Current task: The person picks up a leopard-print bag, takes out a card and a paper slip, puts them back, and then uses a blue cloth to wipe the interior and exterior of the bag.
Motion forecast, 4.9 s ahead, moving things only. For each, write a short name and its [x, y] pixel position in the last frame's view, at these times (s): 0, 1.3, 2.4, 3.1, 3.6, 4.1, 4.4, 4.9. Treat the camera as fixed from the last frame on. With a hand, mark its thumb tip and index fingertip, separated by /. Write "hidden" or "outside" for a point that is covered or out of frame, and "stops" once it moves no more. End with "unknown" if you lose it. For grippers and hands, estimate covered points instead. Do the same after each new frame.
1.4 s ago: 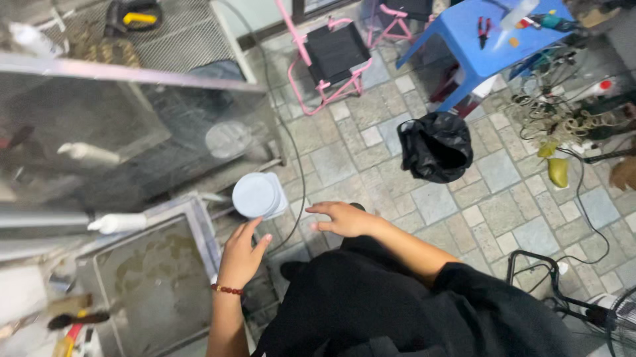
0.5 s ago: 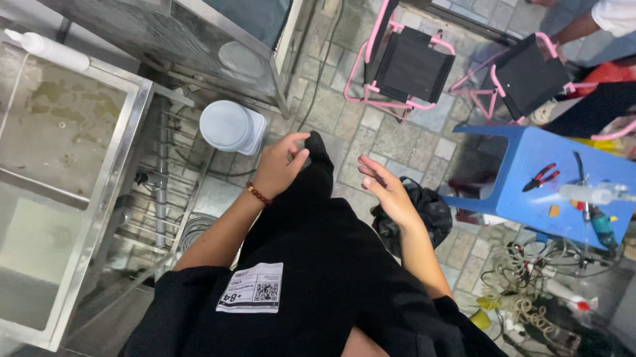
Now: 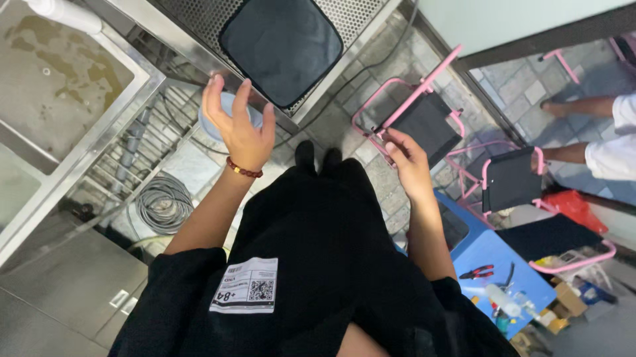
blue and gray cloth: [280, 48] [349, 40] [416, 18] outside [265, 1] [253, 44] [247, 17] outside
left hand: [268, 105]/[247, 84] [324, 32]/[321, 44] [398, 12]/[393, 11] outside [254, 29]/[246, 20] [261, 70]/[240, 76] [258, 57]/[233, 63] outside/[215, 2]
right hand: [390, 146]/[389, 132] [387, 1]/outside outside [376, 6]/outside outside unknown

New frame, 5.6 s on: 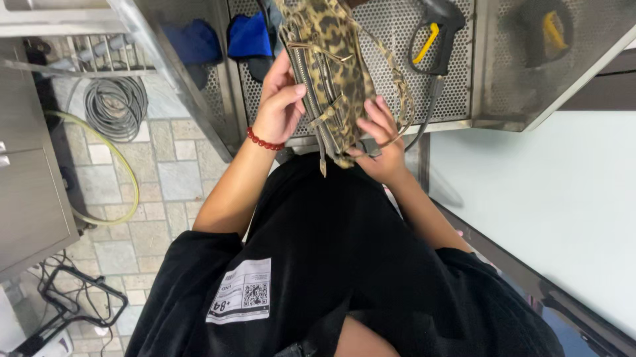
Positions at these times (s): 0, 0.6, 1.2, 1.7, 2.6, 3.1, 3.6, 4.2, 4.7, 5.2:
leopard-print bag: [326, 74] [325, 80] [321, 85] [325, 86] [310, 80] [302, 78] [301, 79] [295, 80] [309, 77] [299, 67]
pink plastic card: hidden hidden hidden hidden [334, 67] [372, 53] [399, 51] [409, 53] [416, 72] [408, 94]
pale blue folded paper slip: hidden hidden hidden hidden [352, 60] [400, 47] [433, 41] [443, 51] [379, 95] [375, 86]
left hand: [302, 85]/[307, 41] [319, 105]/[319, 69] [306, 90]/[295, 50] [320, 86]/[306, 48] [307, 64]/[285, 33] [302, 80]/[280, 45] [296, 84]/[277, 49] [287, 88]/[268, 50] [295, 89]/[296, 84] [305, 83]/[310, 74]
right hand: [354, 144]/[362, 122] [336, 109]/[349, 95] [366, 87]/[369, 83] [366, 87]/[356, 81] [345, 89]/[344, 79] [395, 62]/[383, 61] [400, 74]/[390, 63] [407, 76]/[401, 61] [401, 93]/[401, 98] [387, 92]/[379, 103]

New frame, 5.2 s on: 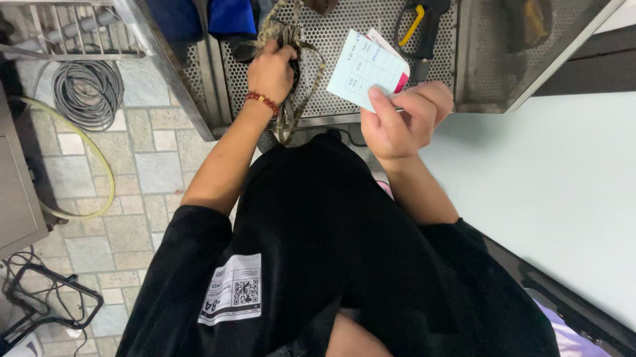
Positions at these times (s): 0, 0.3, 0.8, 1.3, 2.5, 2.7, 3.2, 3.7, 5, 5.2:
leopard-print bag: [282, 48] [287, 59] [266, 57] stops
pink plastic card: [400, 81] [400, 83] [359, 103] [325, 119] [313, 74] [311, 66] [322, 72] [349, 77] [349, 66] [380, 36]
pale blue folded paper slip: [366, 71] [367, 66] [336, 66] [321, 81] [290, 113] [295, 95] [286, 79] [301, 88] [307, 95] [295, 97]
left hand: [289, 65]/[294, 55] [324, 80]/[329, 58] [318, 80]/[320, 72] [301, 81]/[300, 83] [294, 86]/[309, 102] [279, 82]/[317, 94] [302, 99]/[288, 75] [297, 103]/[265, 83] [300, 106]/[290, 90] [298, 117]/[288, 111]
right hand: [378, 79]/[370, 91] [370, 77]/[366, 87] [336, 105]/[338, 97] [353, 98]/[357, 82] [304, 97]/[310, 77] [313, 91]/[319, 82] [324, 78]/[331, 72] [351, 75]/[353, 76] [357, 71]/[358, 67] [385, 57]/[384, 34]

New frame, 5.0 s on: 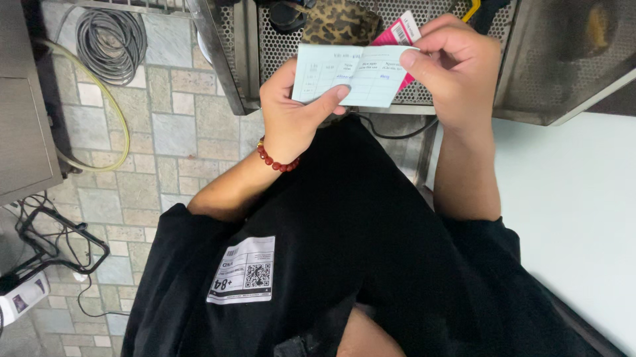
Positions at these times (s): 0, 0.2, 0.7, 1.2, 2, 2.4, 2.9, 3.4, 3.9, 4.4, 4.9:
leopard-print bag: [340, 26] [340, 26] [340, 26] [340, 26] [340, 26] [340, 26] [340, 26] [340, 26] [340, 26] [327, 32] [443, 57]
pink plastic card: [399, 48] [440, 16] [398, 53] [392, 41] [400, 40] [418, 42] [394, 46] [373, 41] hidden hidden hidden
pale blue folded paper slip: [350, 75] [338, 77] [321, 61] [340, 79] [355, 58] [369, 59] [356, 45] [374, 70] [363, 100] [396, 120] [435, 119]
left hand: [342, 87]/[333, 68] [338, 99]/[329, 91] [342, 95]/[338, 90] [352, 128]/[347, 122] [325, 74]/[312, 71] [329, 69]/[323, 54] [339, 71]/[335, 62] [356, 83]/[343, 54] [348, 105]/[348, 91] [310, 72]/[304, 60] [338, 78]/[344, 64]
right hand: [408, 54]/[410, 49] [443, 40]/[446, 13] [411, 76]/[406, 57] [397, 66]/[404, 44] [404, 59]/[411, 44] [421, 55]/[424, 39] [395, 64]/[413, 43] [386, 79]/[391, 69] [373, 110]/[377, 96] [398, 133]/[403, 126] [420, 135]/[427, 127]

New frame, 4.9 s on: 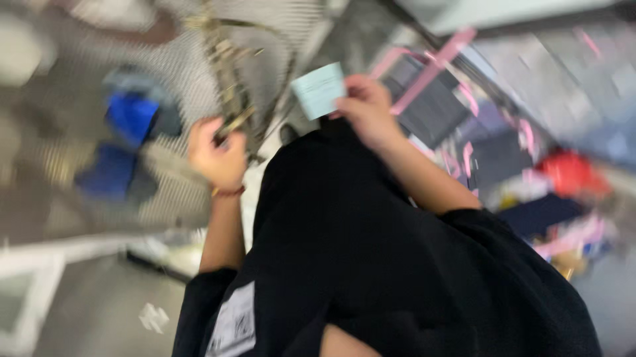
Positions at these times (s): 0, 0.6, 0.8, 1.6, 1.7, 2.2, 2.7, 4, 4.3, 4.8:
leopard-print bag: [229, 79] [362, 134] [380, 151] [497, 137] [499, 134] [379, 264] [259, 312] [246, 218] [216, 231] [221, 222]
pale blue folded paper slip: [319, 90] [424, 127] [466, 159] [507, 180] [507, 180] hidden hidden hidden hidden hidden
left hand: [230, 129]/[221, 118] [303, 145]/[300, 144] [324, 161]/[323, 158] [385, 145]/[390, 138] [376, 138]/[380, 133] [314, 145]/[310, 147] [313, 155]/[307, 148] [299, 119]/[270, 93] [286, 130]/[256, 106] [297, 146]/[250, 119]
right hand: [340, 99]/[339, 88] [422, 128]/[418, 126] [461, 157]/[457, 153] [433, 138]/[436, 133] [428, 128]/[442, 118] [390, 126]/[397, 121] [336, 122]/[347, 100] [302, 106]/[257, 61] [311, 94]/[284, 67] [317, 114]/[296, 96]

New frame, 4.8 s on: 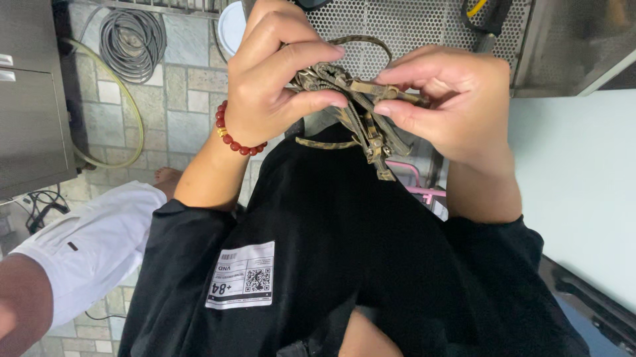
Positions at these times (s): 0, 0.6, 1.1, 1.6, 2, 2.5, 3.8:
leopard-print bag: [350, 104] [346, 104] [296, 81] [325, 95] [349, 78] [366, 64] [356, 105]
patterned fabric bundle with green and gold parts: hidden hidden hidden hidden [348, 56] [348, 56] [344, 105]
left hand: [351, 113]/[338, 53] [344, 109]/[323, 56] [259, 54]/[231, 19] [304, 86]/[283, 43] [310, 87]/[309, 71] [306, 91]/[315, 85] [322, 113]/[337, 114]
right hand: [381, 104]/[384, 74] [375, 101]/[388, 91] [414, 122]/[423, 119] [356, 94]/[360, 92] [390, 58]/[397, 64] [431, 31]/[436, 37] [343, 110]/[344, 100]

